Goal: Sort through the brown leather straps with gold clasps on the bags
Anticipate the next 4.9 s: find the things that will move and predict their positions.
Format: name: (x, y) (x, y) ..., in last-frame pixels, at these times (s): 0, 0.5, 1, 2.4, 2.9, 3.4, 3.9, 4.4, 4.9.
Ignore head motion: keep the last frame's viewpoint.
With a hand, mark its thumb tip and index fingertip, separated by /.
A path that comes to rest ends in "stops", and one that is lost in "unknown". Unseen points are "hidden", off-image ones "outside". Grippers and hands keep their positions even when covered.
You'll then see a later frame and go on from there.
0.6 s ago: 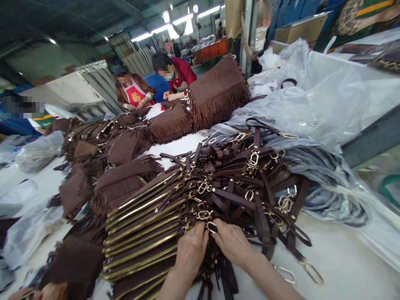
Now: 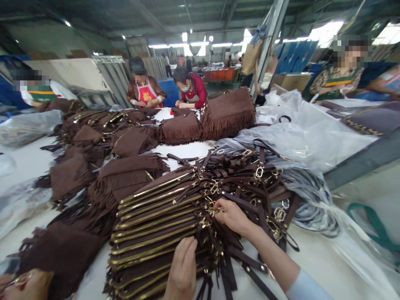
brown leather strap with gold clasp: (229, 229) (225, 230) (226, 230) (228, 230) (238, 231) stops
brown leather strap with gold clasp: hidden hidden hidden hidden hidden (295, 208) (342, 287) outside (269, 281)
left hand: (188, 257)/(198, 240) (197, 255)/(205, 239) (195, 248)/(203, 232) (199, 244)/(205, 232) (199, 239)/(207, 233) (200, 239)/(206, 237) (200, 238)/(207, 236) (200, 239)/(206, 237) (204, 237)/(207, 237)
right hand: (219, 216)/(215, 214) (215, 215)/(211, 213) (215, 214)/(208, 211) (218, 214)/(211, 211) (254, 215)/(249, 215) (294, 211)/(294, 215) (338, 276)/(334, 287) (303, 273)/(301, 276) (260, 258)/(251, 254)

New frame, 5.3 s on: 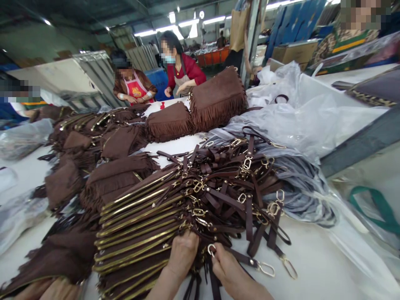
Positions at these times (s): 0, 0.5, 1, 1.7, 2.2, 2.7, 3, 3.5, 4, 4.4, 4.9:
brown leather strap with gold clasp: (214, 275) (210, 253) (208, 246) (208, 226) hidden hidden hidden (221, 241) stops
left hand: (192, 236)/(196, 239) (189, 234)/(194, 237) (189, 235)/(193, 240) (181, 258)/(195, 242) (72, 265)/(73, 246) (140, 231)/(139, 228) (193, 233)/(198, 232) (191, 231)/(194, 226) (186, 236)/(195, 228) stops
right hand: (214, 257)/(209, 257) (205, 232)/(197, 226) (202, 233)/(195, 220) (203, 227)/(198, 222) unknown

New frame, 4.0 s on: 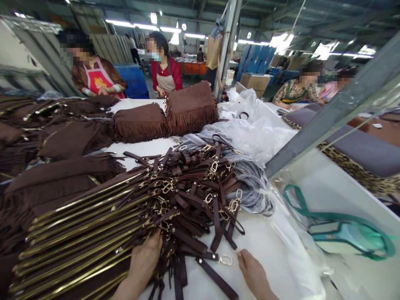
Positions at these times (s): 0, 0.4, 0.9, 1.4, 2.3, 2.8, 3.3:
brown leather strap with gold clasp: hidden hidden (236, 228) (232, 237) (223, 261) (176, 270) (177, 257)
right hand: (241, 256)/(240, 262) (248, 246)/(250, 256) (236, 230)/(236, 226) unknown

